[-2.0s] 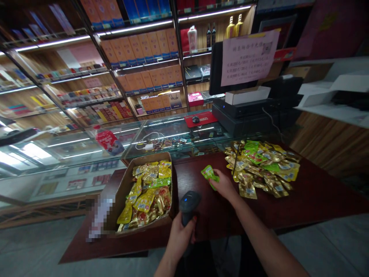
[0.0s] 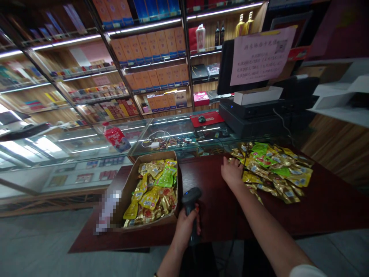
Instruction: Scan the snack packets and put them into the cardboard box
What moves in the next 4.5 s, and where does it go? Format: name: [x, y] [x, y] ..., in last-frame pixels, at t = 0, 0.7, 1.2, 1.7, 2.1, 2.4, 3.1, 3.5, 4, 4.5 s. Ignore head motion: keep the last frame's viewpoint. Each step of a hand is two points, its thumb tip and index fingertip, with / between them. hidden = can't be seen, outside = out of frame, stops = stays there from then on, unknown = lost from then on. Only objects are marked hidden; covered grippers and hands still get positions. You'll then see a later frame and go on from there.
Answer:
black barcode scanner: [191, 201] [194, 203] [195, 204] [206, 208] [206, 210] [196, 207] [199, 206] [198, 206] [199, 206] [208, 208]
gold snack packet: [234, 162] [218, 168] [212, 190] [215, 185] [215, 186] [210, 176] [154, 182] stops
gold snack packet: [255, 197] [255, 197] [255, 197] [255, 197] [255, 197] [255, 197] [252, 195] [262, 193] [222, 182] [220, 184]
left hand: [199, 206]/[197, 206] [202, 209]/[200, 209] [204, 211]/[200, 209] [210, 228]/[210, 224] [209, 229]/[209, 225] [206, 215]/[203, 216] [208, 216]/[204, 217] [207, 216]/[204, 216] [209, 220]/[205, 219] [213, 224]/[211, 225]
right hand: [223, 165]/[224, 158] [220, 173]/[220, 164] [220, 189]/[215, 184] [223, 188]/[220, 181] [224, 188]/[220, 181] [217, 178]/[217, 172] [255, 194]/[257, 185] [254, 191]/[261, 182] [224, 180]/[221, 174] [222, 181]/[220, 176]

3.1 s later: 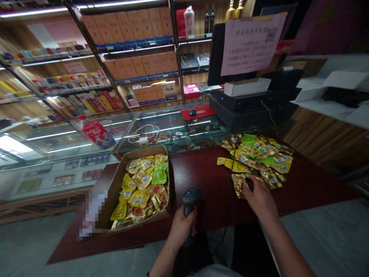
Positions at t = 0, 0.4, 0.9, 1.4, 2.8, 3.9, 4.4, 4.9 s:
black barcode scanner: [191, 200] [190, 200] [191, 200] [200, 201] [191, 202] [195, 191] [196, 192] [183, 197]
gold snack packet: [242, 185] [250, 183] [213, 175] [211, 177] [142, 180] stops
yellow snack packet: [231, 164] [231, 164] [231, 164] [231, 164] [223, 162] [208, 175] [208, 175] [202, 168]
left hand: [200, 209]/[196, 210] [199, 209]/[196, 210] [201, 213]/[197, 212] [205, 216]/[203, 218] [199, 209]/[196, 210] [203, 198]/[199, 209] [204, 200]/[199, 212] [190, 198]/[191, 205]
right hand: [244, 184]/[246, 175] [243, 181]/[249, 173] [215, 173]/[212, 167] [214, 174]/[211, 169] [226, 162]/[222, 155] [210, 176]/[212, 164] [209, 177]/[210, 165] [205, 165]/[209, 157]

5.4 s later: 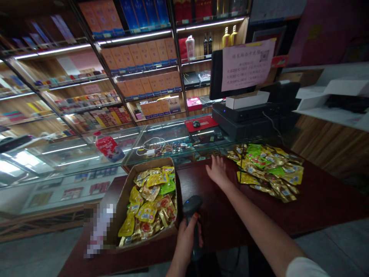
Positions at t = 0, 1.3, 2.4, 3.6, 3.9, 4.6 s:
black barcode scanner: [192, 209] [194, 210] [202, 206] [192, 207] [192, 208] [195, 212]
gold snack packet: [234, 156] [214, 182] [212, 183] [143, 181] stops
gold snack packet: hidden [229, 165] [229, 165] [223, 172] [222, 174] [216, 187]
left hand: [196, 213]/[199, 219] [204, 218]/[201, 220] [212, 219]/[208, 221] [199, 213]/[198, 216] [200, 213]/[199, 216] [203, 216]/[202, 219]
right hand: [207, 165]/[210, 156] [219, 182]/[217, 178] [216, 185]/[214, 174] [219, 169]/[223, 161] [213, 180]/[213, 172] [217, 191]/[215, 182]

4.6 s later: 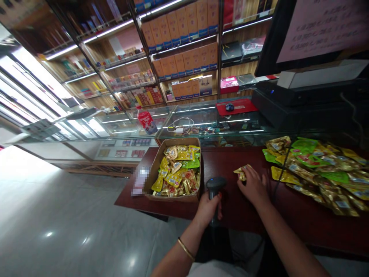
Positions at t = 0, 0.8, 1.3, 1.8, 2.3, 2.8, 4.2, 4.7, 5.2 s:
black barcode scanner: [214, 189] [214, 189] [214, 187] [222, 193] [224, 191] [227, 186] [231, 190] [227, 187] [225, 185]
gold snack packet: [241, 173] [244, 174] [245, 175] [247, 170] [246, 166] [247, 167] [243, 168] stops
left hand: [223, 194]/[221, 196] [222, 196]/[220, 195] [221, 195]/[220, 193] [231, 207]/[226, 202] [235, 204]/[228, 201] [238, 200]/[231, 198] [243, 205]/[237, 204] [238, 199]/[232, 199] [235, 198]/[229, 198]
right hand: [240, 177]/[240, 169] [249, 169]/[245, 165] [250, 167]/[246, 162] [244, 173]/[241, 167] [244, 172]/[253, 157] [243, 172]/[254, 156] [241, 172]/[248, 160] [241, 173]/[250, 161] [241, 175]/[250, 162]

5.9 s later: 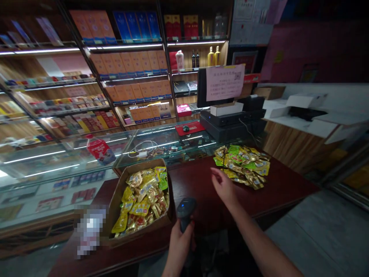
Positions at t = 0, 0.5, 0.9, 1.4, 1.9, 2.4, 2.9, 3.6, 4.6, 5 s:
black barcode scanner: [186, 211] [191, 205] [187, 210] [193, 211] [191, 214] [188, 209] [183, 208] [184, 205] [184, 207] [182, 208]
gold snack packet: [254, 182] [247, 179] [217, 185] [206, 184] [204, 186] [207, 185] [164, 175] hidden hidden hidden
green snack packet: hidden hidden hidden hidden [219, 161] [219, 161] [219, 161] [218, 160] [202, 183] [202, 187]
left hand: [196, 218]/[193, 220] [203, 213]/[198, 215] [199, 217]/[194, 219] [202, 221]/[197, 225] [200, 225]/[196, 228] [196, 219]/[193, 221] [192, 212]/[189, 217] stops
right hand: [213, 175]/[212, 168] [250, 181]/[256, 171] [216, 183]/[217, 180] [207, 189]/[204, 182] [206, 193]/[202, 181] [208, 189]/[206, 182] [166, 175]/[164, 171] [218, 166]/[217, 160] [205, 189]/[204, 180] [207, 193]/[202, 183]

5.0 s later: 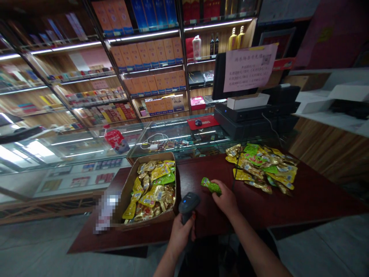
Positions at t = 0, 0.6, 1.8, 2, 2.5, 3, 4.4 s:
green snack packet: [211, 186] [210, 185] [158, 180] stops
yellow snack packet: [233, 160] [233, 160] [219, 165] [209, 178] [205, 182] [214, 183] [200, 174]
right hand: [216, 193]/[211, 182] [217, 191]/[211, 179] [208, 179]/[213, 170] [205, 190]/[205, 182] [212, 186]/[210, 176] [221, 184]/[213, 177] [207, 174]/[205, 170]

